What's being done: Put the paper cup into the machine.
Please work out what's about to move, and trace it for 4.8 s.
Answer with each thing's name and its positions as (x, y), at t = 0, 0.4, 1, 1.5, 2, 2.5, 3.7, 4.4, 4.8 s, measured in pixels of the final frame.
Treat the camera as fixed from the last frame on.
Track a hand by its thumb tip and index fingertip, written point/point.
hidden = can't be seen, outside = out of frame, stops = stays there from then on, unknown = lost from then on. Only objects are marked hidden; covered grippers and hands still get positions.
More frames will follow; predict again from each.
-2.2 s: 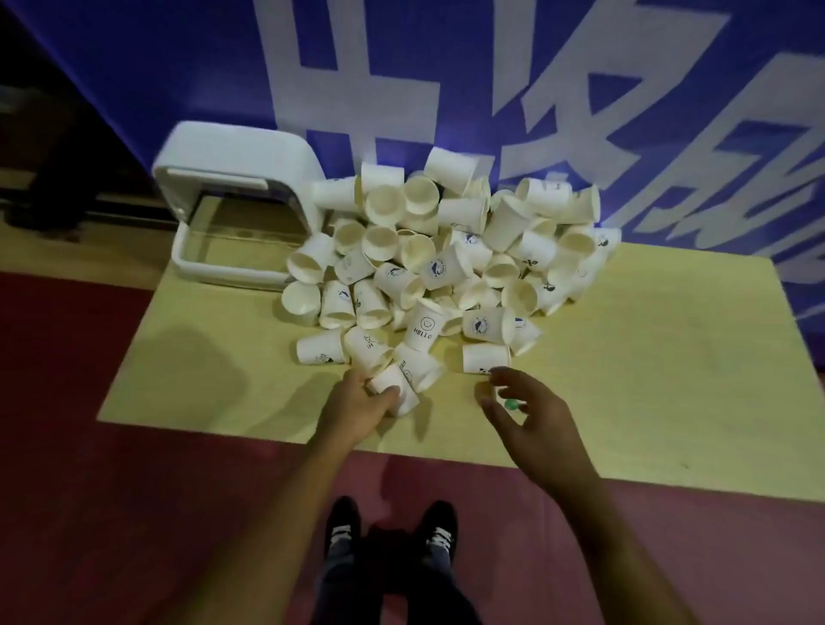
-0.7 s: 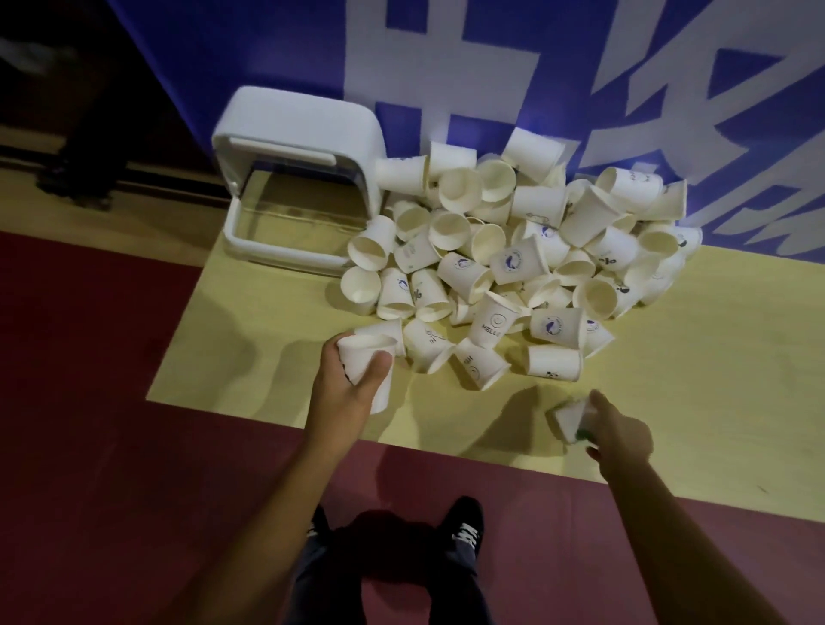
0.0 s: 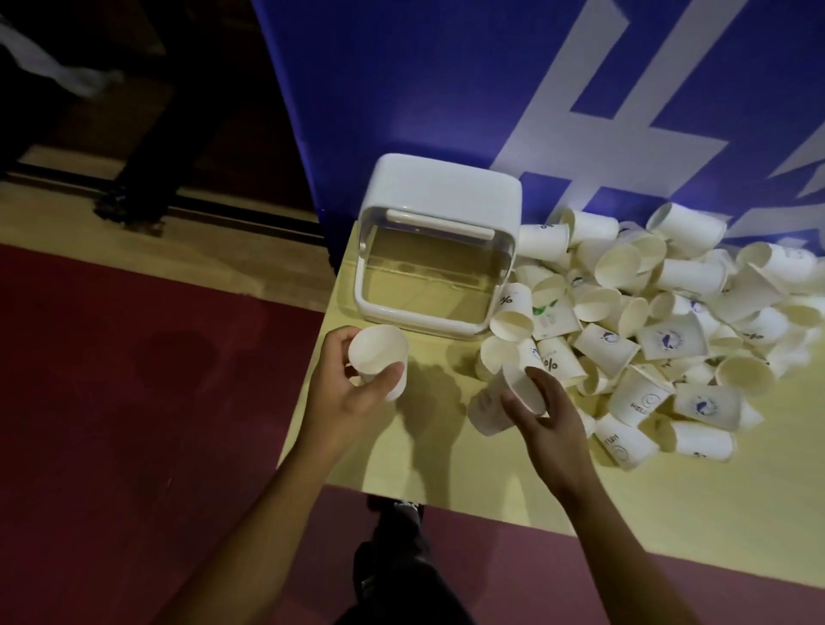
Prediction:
white paper cup: (379, 360) (378, 284) (392, 282) (387, 279) (373, 270) hidden hidden hidden hidden
white paper cup with green print: (504, 401) (457, 327) (439, 318) (439, 303) (397, 265) (388, 281) stops
white paper cup with percent sign: (513, 312) (513, 312) (513, 312) (513, 312) (513, 312) (513, 312) (513, 312) (527, 312) (564, 275)
left hand: (400, 366)/(369, 335) (402, 301)/(372, 267) (401, 300)/(392, 260) (398, 296)/(381, 252) (362, 250)/(369, 246) (368, 273)/(379, 260) (491, 318)/(543, 304) (497, 332)/(545, 309) (590, 304)/(564, 251)
right hand: (506, 393)/(520, 372) (448, 331)/(470, 306) (430, 323)/(455, 301) (425, 311)/(453, 285) (376, 278)/(410, 243) (366, 297)/(395, 261) (559, 383)/(586, 363) (641, 355)/(659, 337) (590, 263)/(650, 248)

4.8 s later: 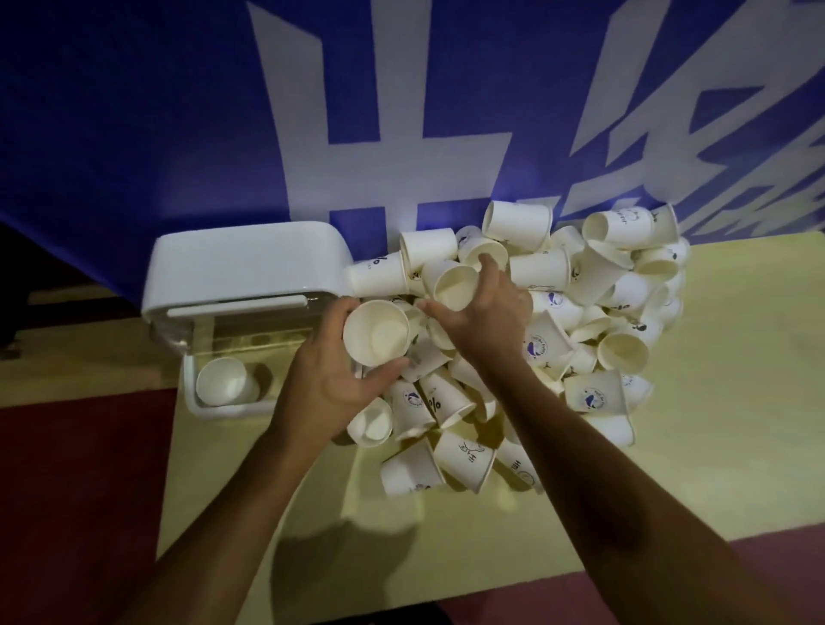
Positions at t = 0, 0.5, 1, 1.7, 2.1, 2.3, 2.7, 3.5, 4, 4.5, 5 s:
white paper cup with percent sign: (376, 335) (340, 359) (177, 429) (172, 382) (207, 380) (213, 381) (188, 384) hidden hidden hidden hidden
white paper cup: (451, 285) (460, 294) (304, 396) (250, 409) (258, 401) (260, 400) (227, 375) (212, 377) (219, 380) stops
left hand: (410, 365)/(366, 308) (368, 386)/(329, 331) (195, 459)/(164, 395) (193, 401)/(160, 355) (226, 399)/(196, 358) (230, 401)/(203, 364) (160, 382)/(166, 357) (177, 382)/(187, 360) (192, 391)/(193, 367) (244, 389)/(253, 356) (444, 350)/(447, 288)
right hand: (421, 297)/(484, 257) (438, 314)/(481, 272) (261, 428)/(312, 375) (209, 431)/(259, 382) (221, 420)/(264, 374) (227, 418)/(265, 374) (191, 398)/(235, 348) (181, 396)/(217, 349) (189, 405)/(233, 349) (283, 407)/(320, 373) (517, 407)/(529, 389)

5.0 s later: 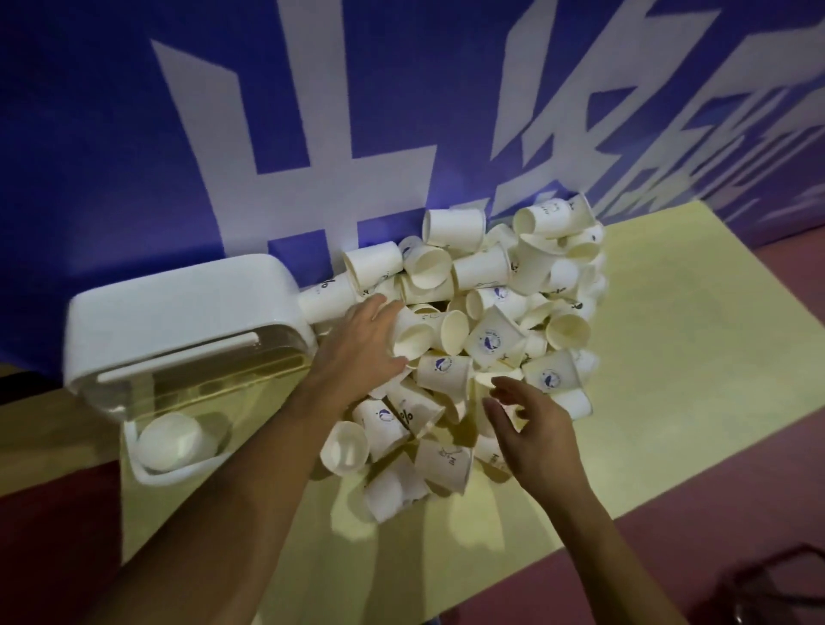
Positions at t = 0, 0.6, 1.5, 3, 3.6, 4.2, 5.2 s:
white paper cup with blue logo: (410, 335) (410, 341) (370, 324) (132, 440) (160, 441) (89, 462) hidden
white paper cup with blue logo: (494, 338) (499, 336) (506, 316) (220, 449) (224, 448) (139, 437) (160, 441)
left hand: (408, 359)/(400, 299) (398, 363)/(428, 320) (393, 346)/(366, 290) (159, 459)/(113, 415) (190, 457)/(150, 418) (72, 457)/(88, 432) (125, 456)/(125, 426)
right hand: (487, 401)/(494, 381) (509, 337)/(536, 323) (495, 311)/(520, 302) (185, 478)/(225, 419) (185, 478)/(231, 420) (97, 481)/(137, 411) (132, 485)/(185, 399)

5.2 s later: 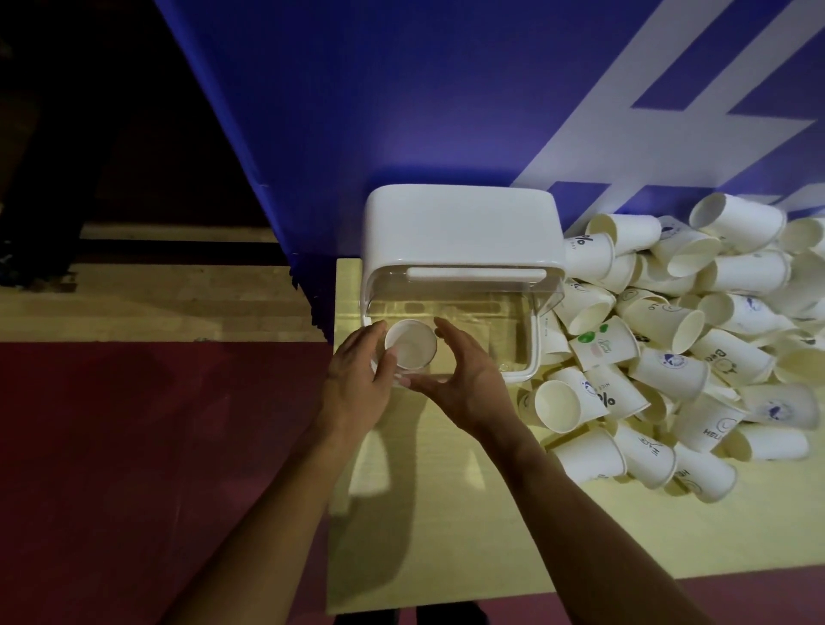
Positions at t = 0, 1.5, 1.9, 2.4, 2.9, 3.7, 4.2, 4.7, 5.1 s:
white paper cup with percent sign: (588, 255) (613, 249) (698, 272) (689, 284) (596, 324) (387, 348) (414, 342) (412, 344) (397, 349)
white paper cup with dark print: (802, 286) (802, 286) (807, 280) outside (745, 343) (498, 381) (512, 382) (502, 361) (425, 336)
left hand: (390, 350)/(384, 322) (611, 277)/(603, 236) (697, 305)/(684, 243) (706, 314)/(654, 254) (621, 350)/(560, 291) (408, 378)/(375, 314) (432, 366)/(402, 310) (432, 368)/(392, 309) (376, 328)/(379, 307)
right hand: (400, 378)/(440, 314) (791, 341)/(805, 312) outside outside (774, 338)/(767, 312) (489, 397)/(507, 350) (501, 396)/(523, 352) (487, 384)/(519, 338) (408, 358)/(439, 308)

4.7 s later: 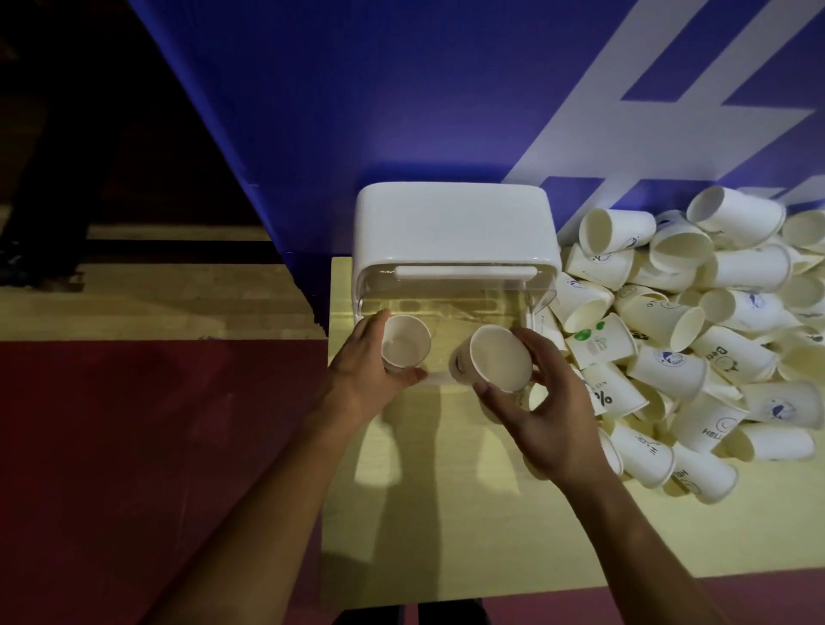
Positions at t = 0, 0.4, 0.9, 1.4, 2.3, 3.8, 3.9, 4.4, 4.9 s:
white paper cup with percent sign: (404, 343) (386, 348) hidden hidden hidden hidden hidden hidden hidden
white paper cup with dark print: (491, 360) (414, 335) (403, 341) (407, 344) (407, 344) (407, 344) (407, 344) hidden hidden
white paper cup: (551, 404) (551, 404) (551, 404) (558, 402) (573, 397) (400, 405) (379, 401) (401, 335) (412, 338)
white paper cup with blue logo: (668, 370) (668, 370) (668, 370) (668, 370) (669, 368) (527, 397) (503, 393) (496, 372) (516, 370)
left hand: (424, 367)/(385, 307) (365, 327)/(370, 306) (376, 337)/(385, 316) (437, 358)/(433, 325) (591, 422)/(579, 366) (430, 438)/(396, 370) (405, 431)/(378, 368) (428, 360)/(390, 303) (436, 363)/(402, 312)
right hand: (474, 383)/(508, 337) (396, 357)/(429, 307) (383, 366)/(419, 310) (468, 405)/(500, 351) (711, 393)/(746, 347) (514, 420)/(542, 360) (488, 417)/(520, 354) (480, 391)/(510, 335) (501, 388)/(527, 337)

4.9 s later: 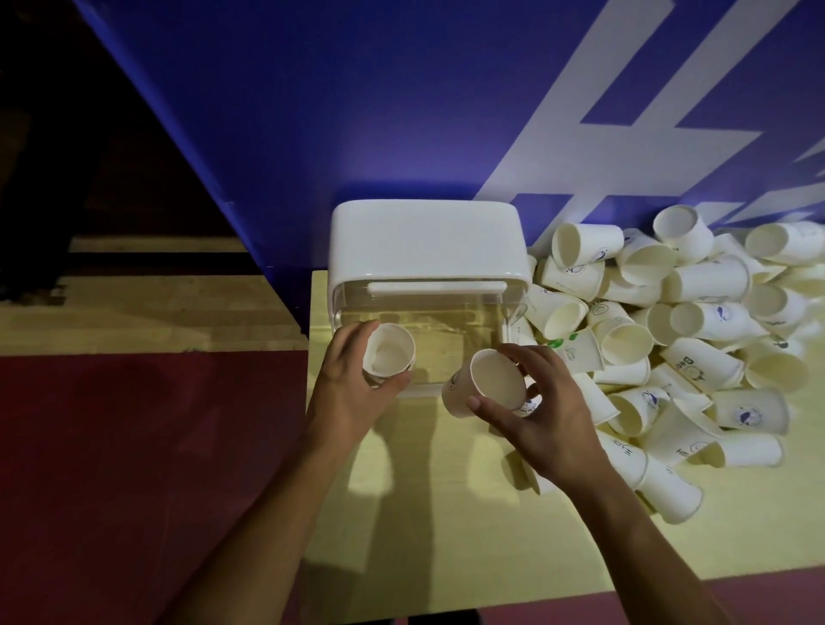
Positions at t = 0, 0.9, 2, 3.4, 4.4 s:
white paper cup: (387, 352) (369, 361) hidden hidden hidden
white paper cup with blue logo: (486, 383) (407, 347) (386, 348) stops
white paper cup with blue print: (646, 258) (646, 258) (646, 258) (651, 264) (674, 260)
left hand: (410, 376)/(377, 326) (359, 386)/(353, 334) (362, 346)/(366, 319) (609, 288)/(654, 242) (684, 291)/(657, 234)
right hand: (471, 402)/(497, 350) (386, 369)/(414, 311) (375, 372)/(407, 317) (791, 362)/(794, 338) (734, 305)/(737, 250)

